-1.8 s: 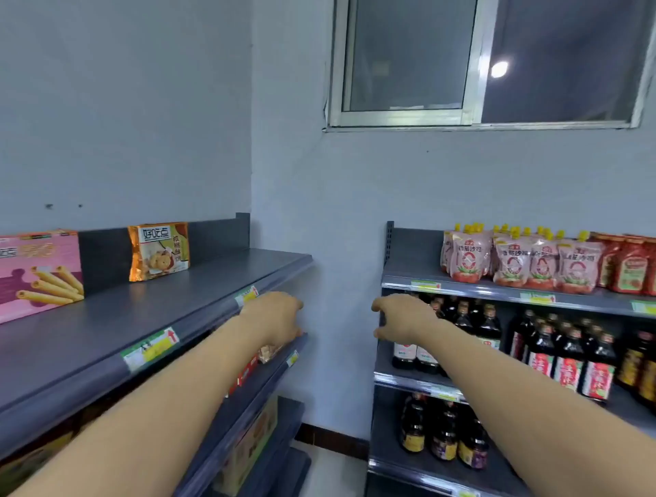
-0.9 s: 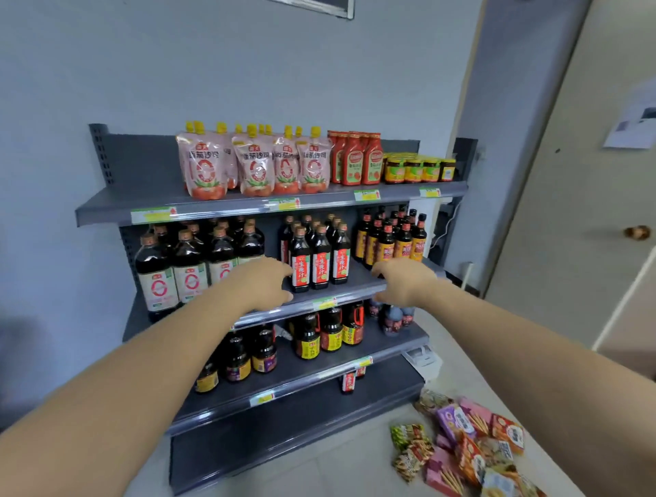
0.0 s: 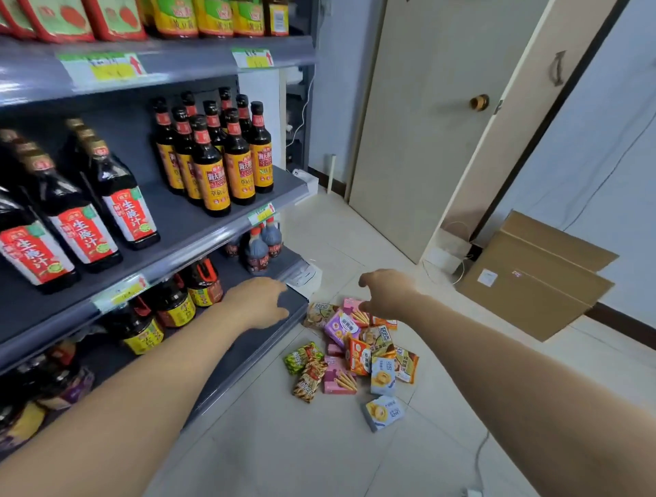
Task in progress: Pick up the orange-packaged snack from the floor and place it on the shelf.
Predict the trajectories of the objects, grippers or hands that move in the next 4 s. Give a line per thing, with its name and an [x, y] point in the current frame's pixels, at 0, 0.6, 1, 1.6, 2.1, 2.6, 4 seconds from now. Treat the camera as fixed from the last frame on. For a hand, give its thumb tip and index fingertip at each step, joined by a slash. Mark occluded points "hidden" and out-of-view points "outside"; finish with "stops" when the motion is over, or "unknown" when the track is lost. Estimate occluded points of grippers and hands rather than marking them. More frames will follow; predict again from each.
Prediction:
orange ring-biscuit packet: [358, 356] [358, 356] [358, 356] [358, 356] [358, 353] [357, 291] outside
left hand: [289, 309]/[286, 286] [337, 304]/[335, 301] [352, 320]/[349, 320] [354, 348]/[356, 336] [356, 345]/[353, 337] [350, 293]/[348, 284] outside
right hand: [359, 302]/[361, 280] [381, 308]/[383, 301] [382, 328]/[384, 323] [364, 367]/[369, 369] [361, 361]/[359, 360] [373, 287]/[376, 288] [45, 314]/[7, 296]

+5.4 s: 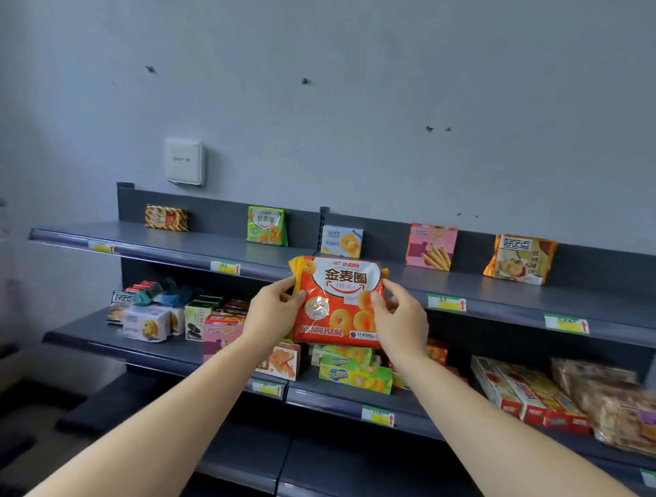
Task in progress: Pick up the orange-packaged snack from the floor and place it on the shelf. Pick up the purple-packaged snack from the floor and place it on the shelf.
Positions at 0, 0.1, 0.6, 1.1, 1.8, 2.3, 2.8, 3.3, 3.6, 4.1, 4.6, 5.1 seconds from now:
orange ring-biscuit packet: [338, 301] [315, 291] [243, 245] [240, 223] [241, 222] [242, 222] [233, 216] [252, 222] hidden hidden hidden hidden
left hand: [301, 284]/[296, 272] [281, 277]/[277, 266] [219, 235]/[217, 228] [222, 216]/[221, 210] [231, 225]/[229, 220] [238, 225]/[237, 222] [255, 213]/[258, 203] [350, 257]/[358, 250] [437, 337]/[441, 335] outside unknown
right hand: [377, 285]/[382, 276] [353, 276]/[358, 267] [273, 236]/[280, 229] [264, 219]/[270, 213] [262, 226]/[272, 216] [265, 227]/[275, 218] [282, 230]/[290, 224] [380, 272]/[393, 268] [498, 381]/[514, 375] unknown

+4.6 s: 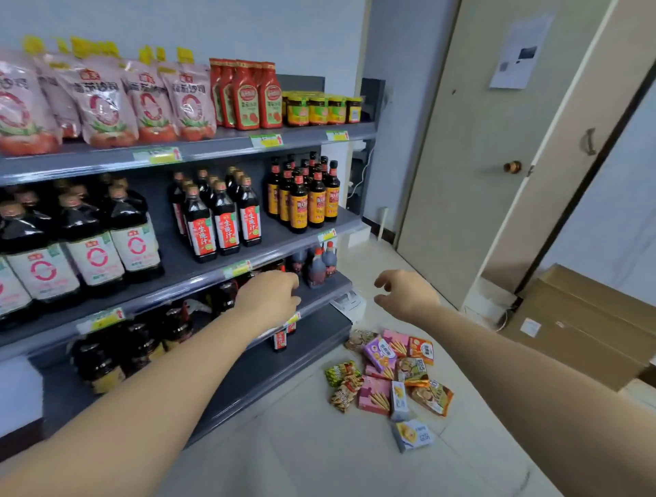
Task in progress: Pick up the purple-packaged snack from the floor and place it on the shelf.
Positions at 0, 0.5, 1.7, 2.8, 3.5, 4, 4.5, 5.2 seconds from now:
purple ring-biscuit packet: [380, 354] [380, 354] [380, 354] [389, 321] [374, 250] [304, 255] [226, 319] hidden
left hand: [297, 293]/[293, 288] [375, 283]/[370, 280] [385, 315]/[384, 315] [376, 318]/[376, 313] [363, 254]/[358, 244] [297, 269]/[282, 261] [216, 356]/[178, 351] unknown
right hand: [378, 295]/[374, 283] [426, 294]/[425, 288] [410, 328]/[409, 327] [398, 318]/[400, 321] [388, 246]/[390, 245] [315, 247]/[315, 247] [224, 291]/[227, 294] unknown

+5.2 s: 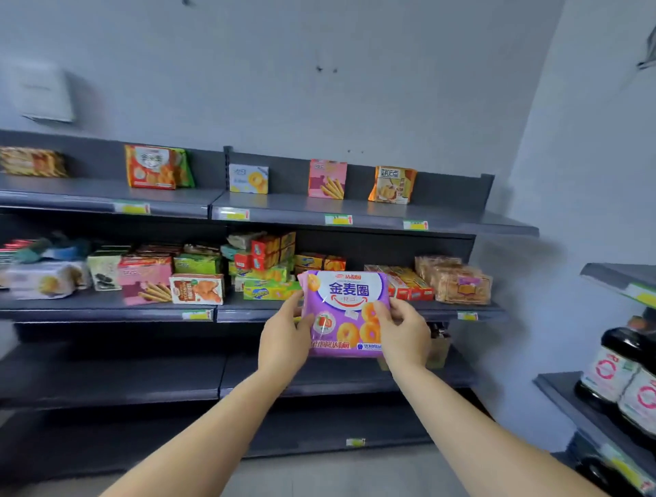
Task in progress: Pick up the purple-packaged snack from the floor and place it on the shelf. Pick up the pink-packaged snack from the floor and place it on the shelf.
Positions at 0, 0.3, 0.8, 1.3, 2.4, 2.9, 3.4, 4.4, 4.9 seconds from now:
purple ring-biscuit packet: [344, 314] [278, 278] [154, 232] [129, 183] [147, 166] [147, 165] [140, 164] hidden hidden
left hand: [311, 308]/[302, 287] [246, 274]/[235, 257] [121, 229]/[113, 216] [103, 178]/[95, 170] [131, 163]/[129, 160] [134, 165]/[124, 143] [189, 164]/[195, 159] [411, 307]/[435, 298] outside
right hand: [380, 297]/[385, 297] [310, 259]/[315, 261] [188, 220]/[195, 222] [156, 173]/[163, 178] [171, 170]/[176, 167] [169, 168]/[178, 163] [219, 174]/[229, 170] [456, 344]/[489, 340] outside

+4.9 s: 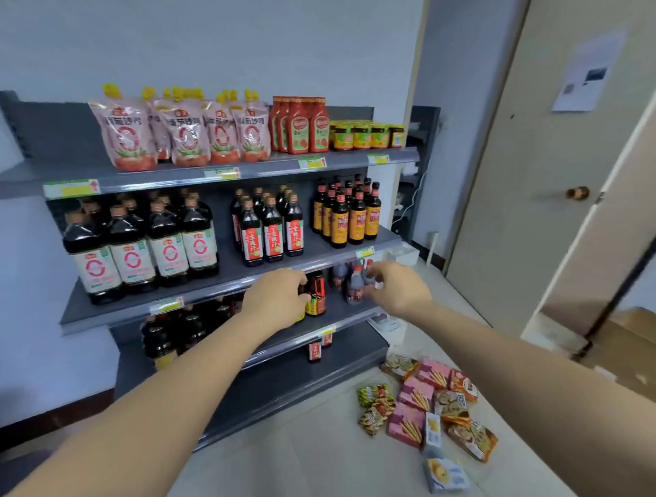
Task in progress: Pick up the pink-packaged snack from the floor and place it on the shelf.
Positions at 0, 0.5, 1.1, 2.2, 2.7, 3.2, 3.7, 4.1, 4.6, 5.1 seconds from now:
pink wafer-roll box: [417, 394] [417, 394] [417, 394] [417, 394] [420, 388] [433, 349] [422, 297] [375, 278] [285, 284] [177, 287]
left hand: [307, 291]/[304, 278] [397, 284]/[393, 281] [421, 299]/[419, 302] [409, 380]/[409, 380] [410, 389]/[413, 387] [419, 346]/[418, 345] [407, 294]/[408, 294] [359, 281]/[359, 283] [263, 297]/[258, 294] [145, 316]/[134, 307]
right hand: [366, 289]/[367, 278] [448, 290]/[451, 283] [467, 312]/[467, 312] [436, 387]/[437, 389] [430, 397]/[430, 398] [447, 347]/[450, 351] [437, 294]/[438, 297] [390, 271]/[388, 271] [299, 269]/[294, 270] [191, 263]/[188, 266]

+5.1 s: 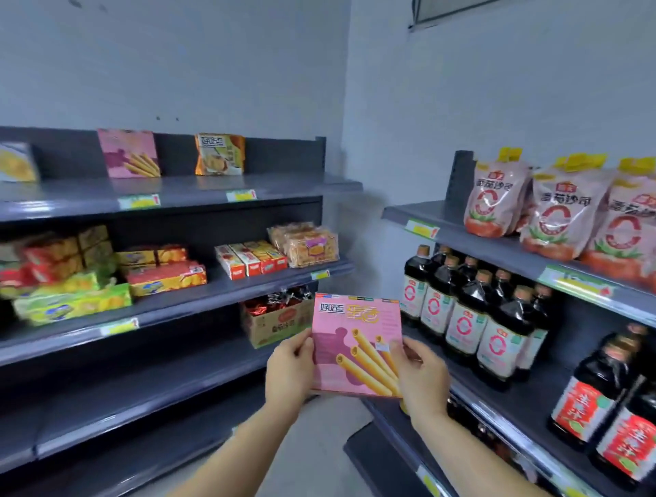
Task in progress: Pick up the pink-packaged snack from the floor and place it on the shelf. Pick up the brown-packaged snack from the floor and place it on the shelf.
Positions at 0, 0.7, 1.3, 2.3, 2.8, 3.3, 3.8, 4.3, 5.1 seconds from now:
pink wafer-roll box: [357, 345] [250, 254] [194, 191] [152, 148] [140, 152] [137, 154] [137, 155] [132, 150] hidden
left hand: [307, 340]/[317, 328] [195, 259]/[198, 245] [146, 190]/[149, 180] [119, 150]/[123, 140] [113, 152]/[111, 148] [116, 157]/[109, 152] [118, 160]/[109, 153] [135, 157]/[130, 146] [270, 210]/[279, 203]
right hand: [394, 339]/[392, 339] [282, 243]/[283, 241] [225, 185]/[228, 182] [174, 147]/[179, 144] [160, 155]/[165, 148] [158, 158]/[163, 152] [159, 159]/[162, 153] [176, 163]/[180, 159] [314, 227]/[325, 219]

